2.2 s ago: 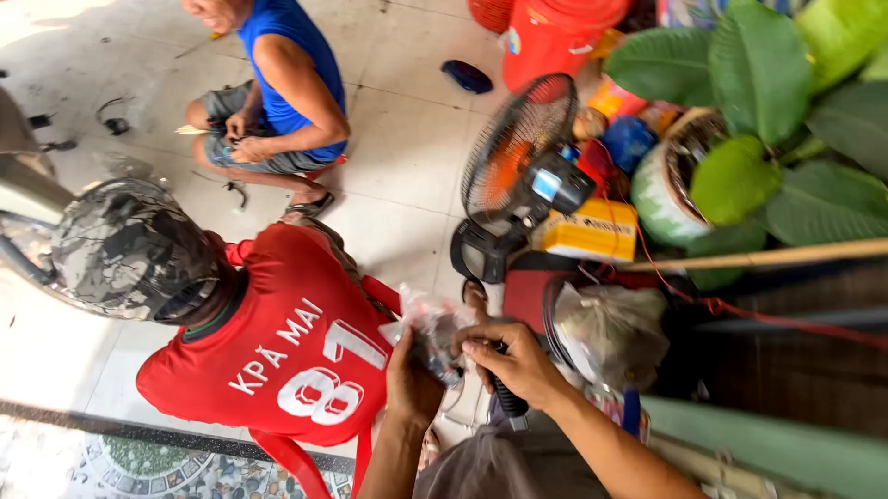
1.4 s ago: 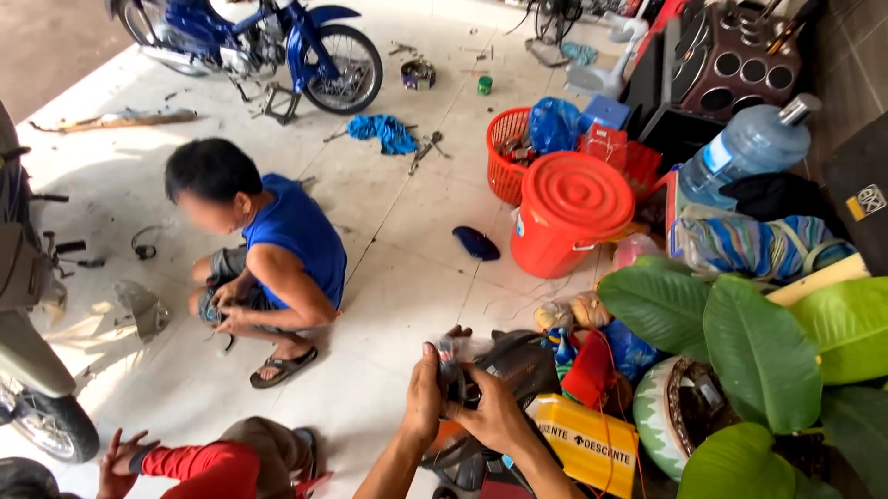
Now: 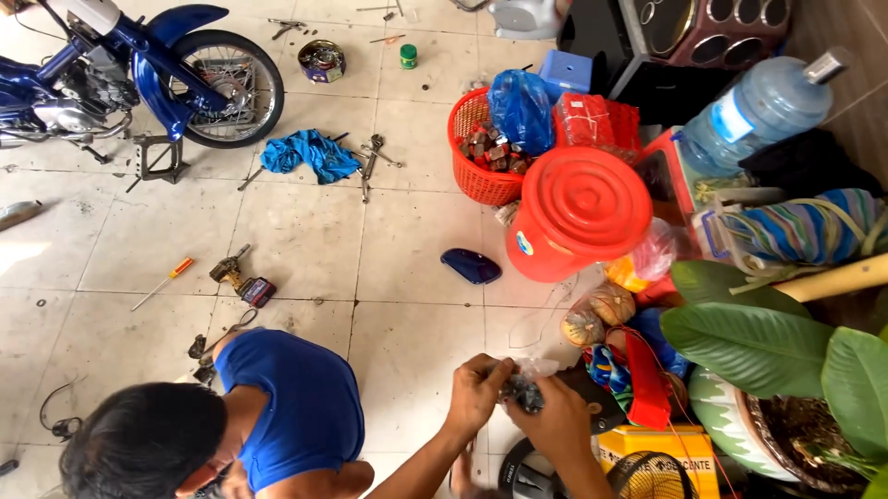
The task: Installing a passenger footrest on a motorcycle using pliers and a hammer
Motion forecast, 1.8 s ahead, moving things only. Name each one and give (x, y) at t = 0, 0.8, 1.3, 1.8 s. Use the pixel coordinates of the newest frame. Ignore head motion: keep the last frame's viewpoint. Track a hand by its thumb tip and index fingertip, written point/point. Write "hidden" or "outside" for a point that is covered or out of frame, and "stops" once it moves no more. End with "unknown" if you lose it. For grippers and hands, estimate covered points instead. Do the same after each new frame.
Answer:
clear plastic bag with red print: (527, 377) (380, 271) (330, 198) (171, 224)
black ribbed footrest with silver end: (524, 395) (406, 262) (353, 194) (193, 163)
black ribbed footrest with silver end: hidden (450, 291) (378, 202) (223, 172)
left hand: (510, 364)/(513, 375) (374, 259)/(385, 266) (305, 189)/(317, 195) (142, 245)/(154, 245)
right hand: (510, 404)/(526, 388) (401, 278)/(393, 245) (353, 196)/(349, 172) (186, 151)/(191, 143)

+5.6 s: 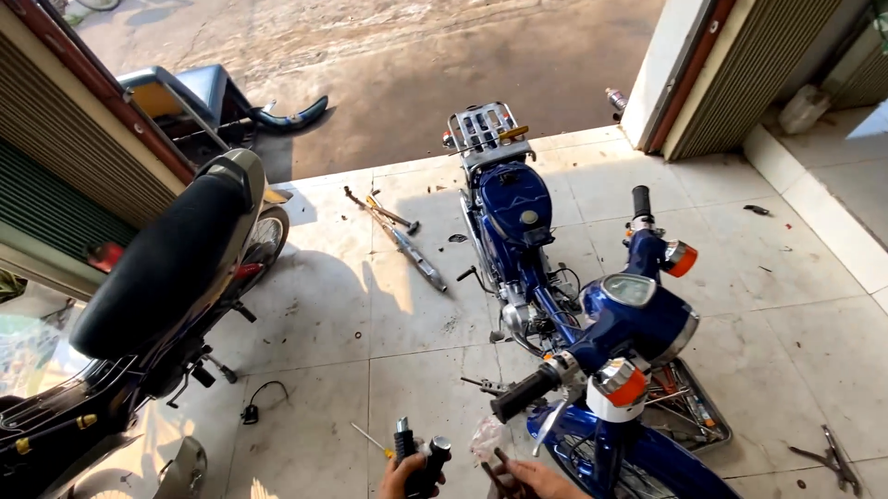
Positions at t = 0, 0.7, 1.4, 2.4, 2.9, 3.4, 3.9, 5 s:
black ribbed footrest with silver end: (431, 464) (361, 331) (357, 206) (417, 246) (448, 267) (448, 273) stops
black ribbed footrest with silver end: (405, 446) (342, 315) (352, 188) (414, 242) (449, 265) (437, 286) stops
red and black handled pliers: (502, 478) (514, 411) (410, 204) (452, 261) (467, 267) (455, 301) hidden (462, 269)
worn ribbed footrest with blue base: hidden hidden hidden (502, 267) (502, 267) (502, 267) (481, 258) (486, 233)
left hand: (418, 459)/(422, 446) (355, 313)/(361, 319) (349, 185)/(357, 191) (417, 233)/(414, 237) (443, 260)/(446, 259) (458, 244)/(462, 241) (450, 247)/(457, 247) (473, 223)/(488, 222)
right hand: (510, 462)/(496, 473) (505, 401)/(505, 408) (428, 195)/(422, 199) (455, 262)/(458, 264) (465, 268)/(468, 270) (452, 304)/(461, 309) (443, 279)/(444, 285) (455, 267)/(453, 269)

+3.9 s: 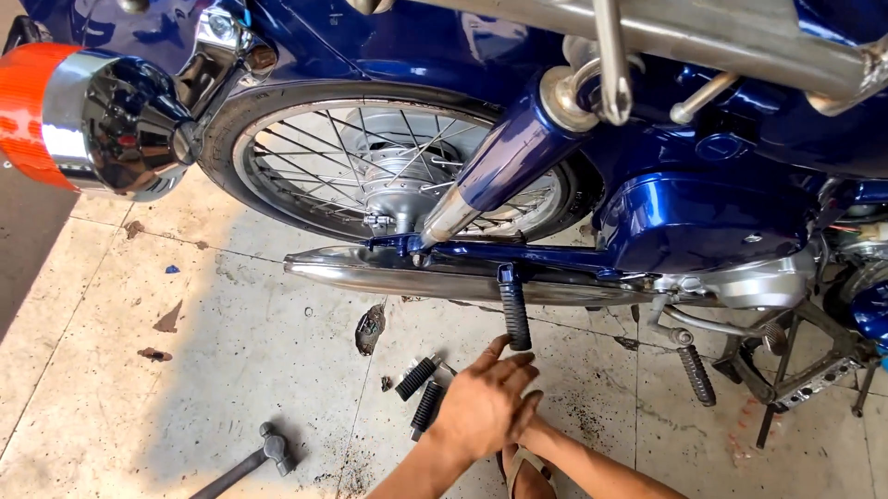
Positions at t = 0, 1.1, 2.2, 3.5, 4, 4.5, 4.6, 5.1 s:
red and black handled pliers: hidden (512, 365) (499, 349) (496, 321) (489, 325) (497, 321) (508, 320) (510, 321)
worn ribbed footrest with blue base: (515, 310) (478, 265) stops
left hand: (536, 396)/(531, 371) (468, 287)/(460, 246) (473, 282)/(475, 285) (461, 294)/(471, 285) (463, 298)/(474, 291) (461, 300)/(466, 298) stops
right hand: (474, 409)/(482, 412) (498, 381)/(497, 386) (489, 356)/(480, 372) (475, 337)/(494, 323) (466, 329)/(488, 322) (481, 332)/(498, 322) (491, 337)/(507, 327) (494, 347)/(505, 341)

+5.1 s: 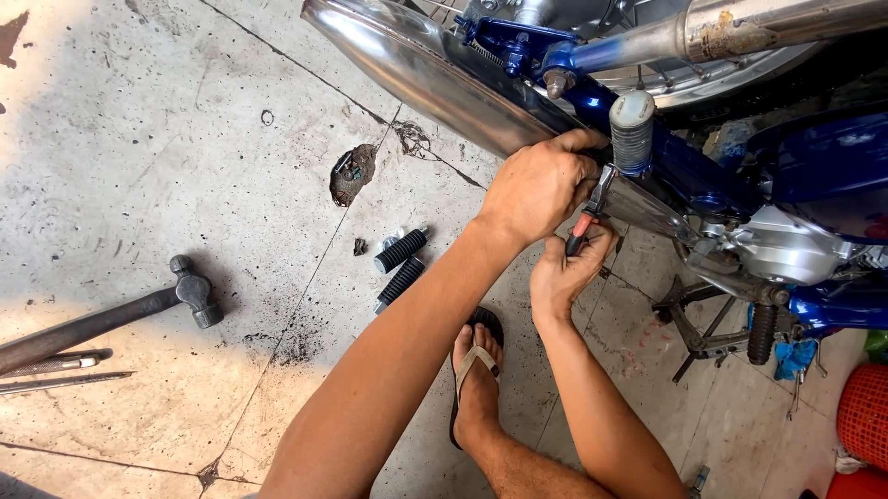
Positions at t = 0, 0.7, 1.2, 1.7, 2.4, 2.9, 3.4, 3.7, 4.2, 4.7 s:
red and black handled pliers: (587, 216) (584, 230) (593, 228) (602, 225) (603, 233) (583, 221) (575, 200) (581, 225) (600, 230) (600, 236)
left hand: (590, 182)/(586, 183) (583, 202)/(576, 205) (594, 199)/(601, 196) (616, 250)/(587, 244) (641, 250)/(587, 259) (608, 249)/(558, 242) (617, 222)/(556, 234) (615, 242)/(556, 262) (618, 252)/(582, 263) (621, 258)/(596, 279)
right hand: (550, 239)/(570, 236) (545, 257)/(565, 237) (552, 259)/(565, 227) (577, 247)/(563, 245) (567, 280)/(579, 268) (534, 260)/(552, 248) (523, 237)/(538, 219) (551, 268)/(555, 242) (555, 279)/(575, 252) (575, 284)/(574, 277)

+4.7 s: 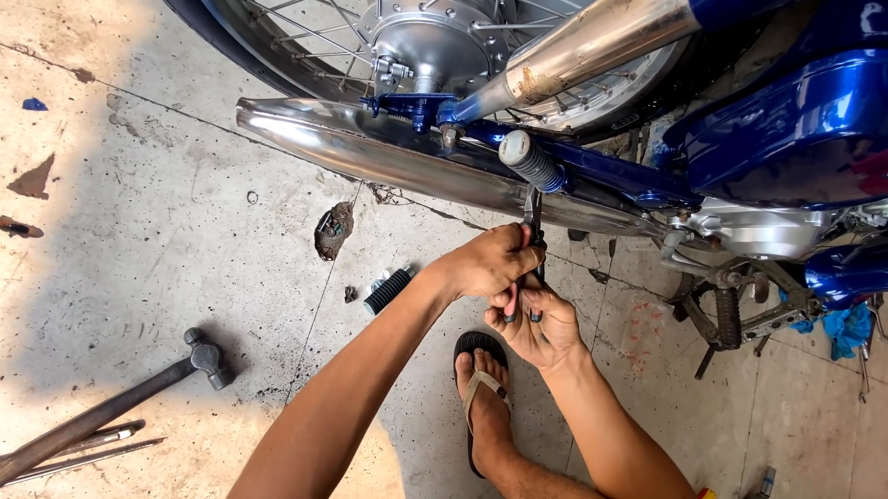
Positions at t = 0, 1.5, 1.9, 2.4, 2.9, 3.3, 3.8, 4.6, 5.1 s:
red and black handled pliers: (530, 243) (524, 243) (533, 278) (516, 250) (512, 248) (509, 241) (526, 251) (526, 259) (495, 303)
worn ribbed footrest with blue base: (531, 161) (531, 161) (531, 161) (501, 168) (503, 165) (508, 165) (511, 167) (509, 178) (508, 175)
left hand: (540, 261)/(526, 285) (531, 253)/(521, 272) (522, 195)/(500, 161) (511, 187)/(513, 182) (518, 181)/(515, 177) (521, 182)/(517, 178) (521, 183)/(518, 179) (521, 196)/(505, 199) (520, 188)/(511, 193)
right hand: (528, 292)/(522, 286) (511, 270)/(511, 291) (525, 314)/(523, 313) (510, 290)/(500, 268) (500, 285)/(501, 273) (499, 243)/(483, 256) (518, 266)/(504, 273) (518, 288)/(507, 282) (493, 325)/(497, 330)

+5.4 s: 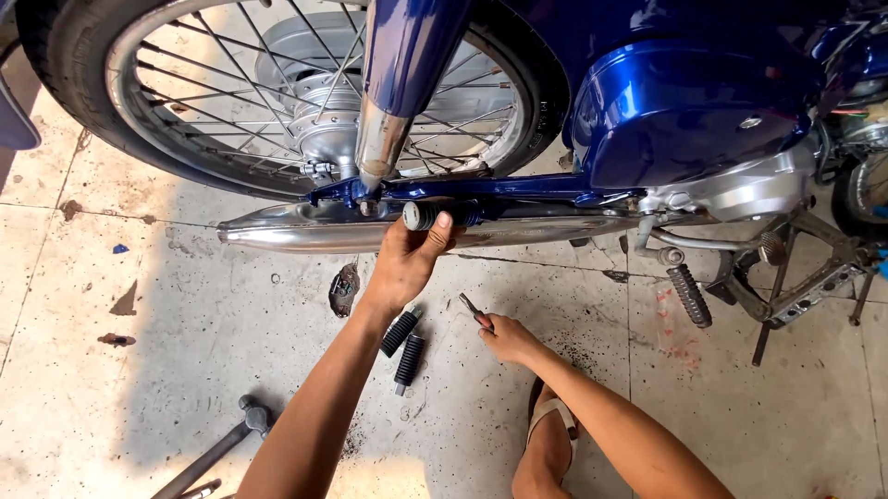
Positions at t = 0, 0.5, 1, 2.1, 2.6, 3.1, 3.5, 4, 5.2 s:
black ribbed footrest with silver end: (400, 331) (400, 331) (400, 331) (400, 331) (400, 331) (391, 312) (366, 305) (378, 319) (368, 314)
black ribbed footrest with silver end: (408, 362) (408, 362) (408, 362) (408, 362) (408, 362) (408, 362) (418, 380) (454, 415) (454, 415)
worn ribbed footrest with blue base: (433, 215) (438, 221) (485, 239) (427, 316) (352, 296) hidden hidden hidden (349, 310)
small clear packet of metal fasteners: hidden hidden (396, 318) (396, 318) (396, 318) (396, 318) (393, 328) (409, 319) (433, 261)
small metal pivot pin: hidden hidden (497, 226) (481, 319) (465, 316) (463, 321) (462, 325) hidden hidden
left hand: (449, 214)/(453, 219) (451, 220)/(452, 227) (497, 270)/(468, 239) (430, 333)/(439, 313) (368, 316)/(372, 306) (401, 325)/(392, 311) (383, 317)/(373, 310) (387, 340)/(380, 318) (445, 282)/(437, 286)
right hand: (482, 330)/(484, 329) (507, 250)/(505, 227) (503, 232)/(496, 208) (491, 309)/(493, 315) (469, 330)/(467, 323) (439, 352)/(434, 348) (412, 344)/(406, 340) (418, 330)/(420, 325) (449, 291)/(447, 288)

